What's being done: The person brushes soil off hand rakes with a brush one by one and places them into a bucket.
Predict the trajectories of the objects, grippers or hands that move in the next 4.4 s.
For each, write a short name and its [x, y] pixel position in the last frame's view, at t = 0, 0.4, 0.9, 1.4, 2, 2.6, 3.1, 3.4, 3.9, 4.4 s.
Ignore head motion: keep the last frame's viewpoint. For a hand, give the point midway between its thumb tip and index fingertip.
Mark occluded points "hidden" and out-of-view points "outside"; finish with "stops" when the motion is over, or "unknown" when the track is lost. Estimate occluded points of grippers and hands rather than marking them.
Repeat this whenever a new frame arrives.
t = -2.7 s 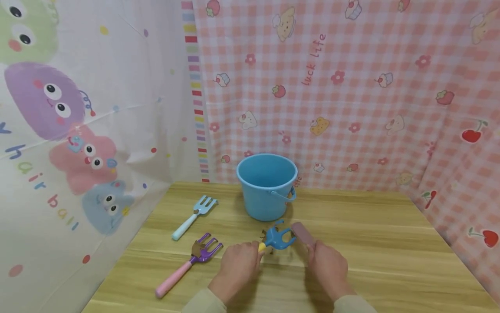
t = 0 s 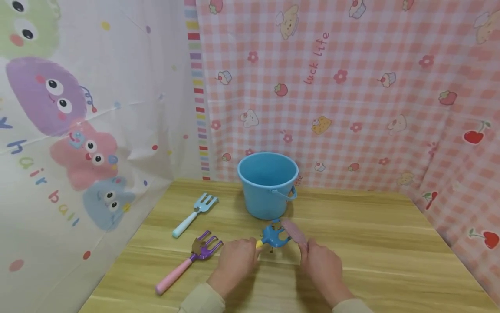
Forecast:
pink brush: [298, 237] [289, 233] [296, 235] [295, 236] [291, 235] [287, 240] [293, 230] [284, 242] [290, 232] [299, 231]
right hand: [302, 245] [295, 242] [299, 243] [299, 244] [297, 244] [292, 248] [297, 242] [292, 248] [296, 242] [302, 240]

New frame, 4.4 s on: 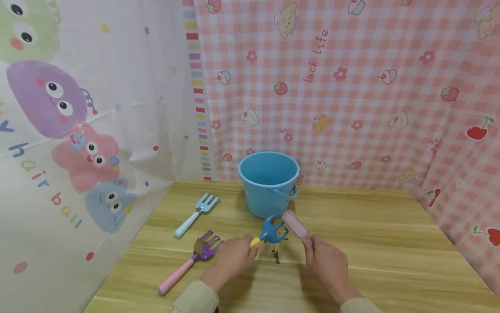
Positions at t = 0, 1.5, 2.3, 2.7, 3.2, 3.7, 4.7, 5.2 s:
pink brush: [300, 230] [286, 238] [284, 241] [287, 239] [290, 235] [289, 240] [298, 232] [294, 239]
right hand: [303, 239] [293, 247] [291, 248] [293, 248] [296, 246] [295, 249] [300, 244] [300, 248]

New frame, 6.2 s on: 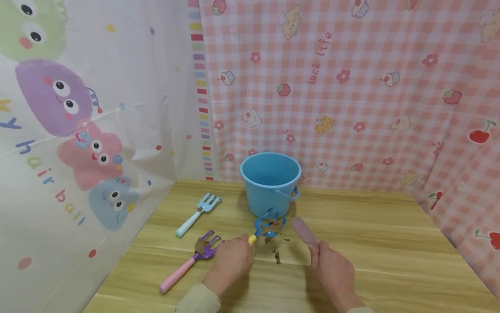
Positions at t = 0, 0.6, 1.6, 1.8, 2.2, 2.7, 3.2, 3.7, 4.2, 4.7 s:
pink brush: [309, 237] [303, 237] [299, 238] [303, 241] [295, 240] [302, 240] [297, 242] [302, 239] [298, 243] [300, 238]

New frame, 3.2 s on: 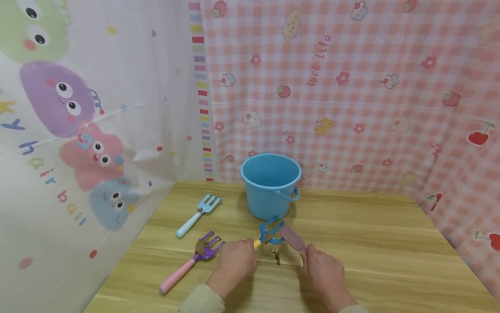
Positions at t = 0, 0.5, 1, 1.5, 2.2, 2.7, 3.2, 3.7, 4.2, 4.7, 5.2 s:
pink brush: [297, 243] [302, 240] [298, 243] [300, 239] [297, 241] [310, 239] [287, 240] [282, 244] [295, 246] [288, 246] [287, 239]
right hand: [303, 252] [308, 249] [304, 252] [306, 248] [307, 249] [313, 247] [294, 249] [291, 253] [299, 254] [295, 255] [293, 251]

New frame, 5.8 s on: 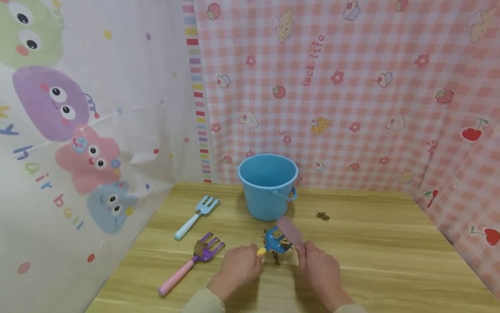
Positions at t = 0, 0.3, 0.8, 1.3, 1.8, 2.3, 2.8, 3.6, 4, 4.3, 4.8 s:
blue hand rake with yellow handle: [267, 248] [271, 251] [267, 244] [263, 241] [265, 235] [249, 234] [227, 203] [238, 154] [252, 158] [257, 163] [264, 172]
pink brush: [295, 237] [294, 241] [285, 244] [300, 242] [287, 241] [316, 236] [326, 236] [320, 239] stops
left hand: [257, 254] [259, 255] [255, 251] [251, 248] [252, 244] [240, 242] [219, 213] [229, 162] [242, 161] [250, 166] [257, 172]
right hand: [298, 247] [296, 249] [294, 253] [306, 251] [295, 250] [317, 244] [327, 243] [322, 249] stops

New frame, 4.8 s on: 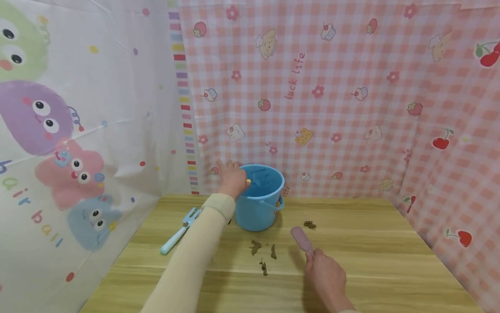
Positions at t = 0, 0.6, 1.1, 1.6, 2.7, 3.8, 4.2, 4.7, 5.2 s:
left hand: [245, 181] [246, 184] [249, 185] [249, 182] [230, 179] [182, 245] [178, 271] [178, 281] [177, 277]

